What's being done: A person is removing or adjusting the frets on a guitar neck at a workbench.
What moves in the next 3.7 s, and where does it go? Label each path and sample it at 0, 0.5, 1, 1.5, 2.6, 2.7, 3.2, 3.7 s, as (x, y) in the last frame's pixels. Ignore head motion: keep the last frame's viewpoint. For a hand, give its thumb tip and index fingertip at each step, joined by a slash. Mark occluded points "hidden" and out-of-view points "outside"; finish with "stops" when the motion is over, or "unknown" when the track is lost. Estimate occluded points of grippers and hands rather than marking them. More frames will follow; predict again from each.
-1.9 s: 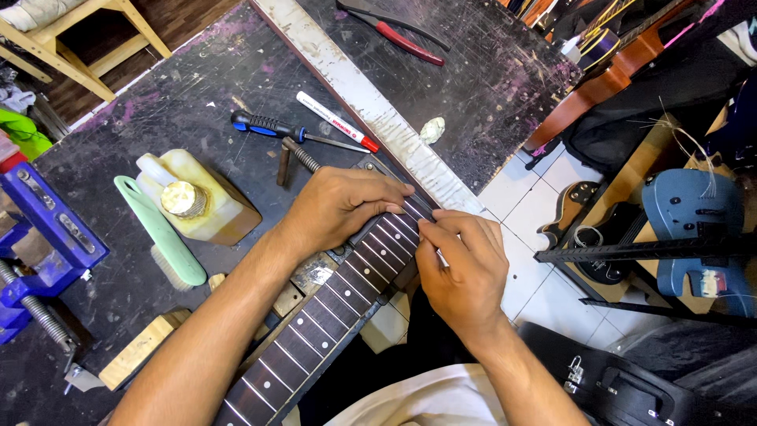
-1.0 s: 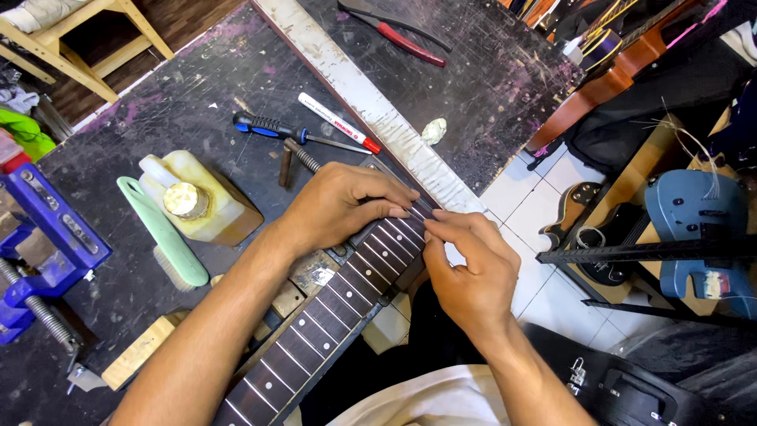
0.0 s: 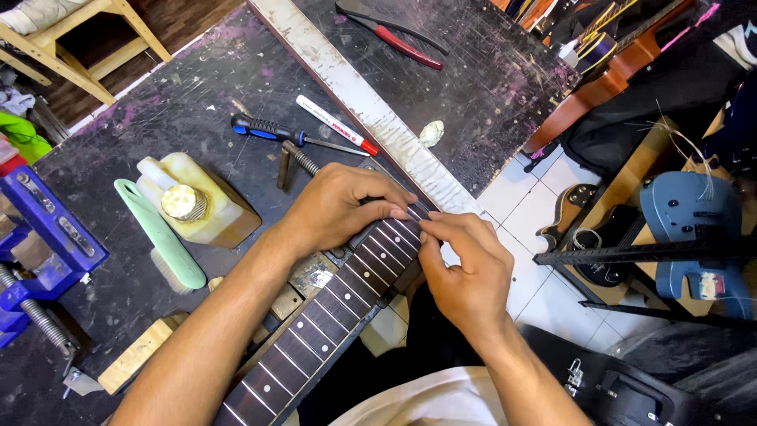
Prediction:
small thin metal fret file: (415, 217) (417, 222) (423, 222) (421, 229) (403, 200) (400, 200) (407, 206) (400, 203)
left hand: (409, 212)/(409, 213) (411, 217)/(414, 217) (416, 217)/(420, 217) (418, 224)/(420, 226) (386, 172)/(398, 171) (388, 176)/(395, 178) (390, 182)/(393, 186) (389, 182)/(391, 188)
right hand: (432, 231)/(422, 225) (434, 233)/(426, 229) (441, 235)/(433, 231) (435, 244)/(427, 238) (419, 219)/(415, 206) (417, 217)/(410, 201) (431, 228)/(420, 194) (411, 218)/(401, 216)

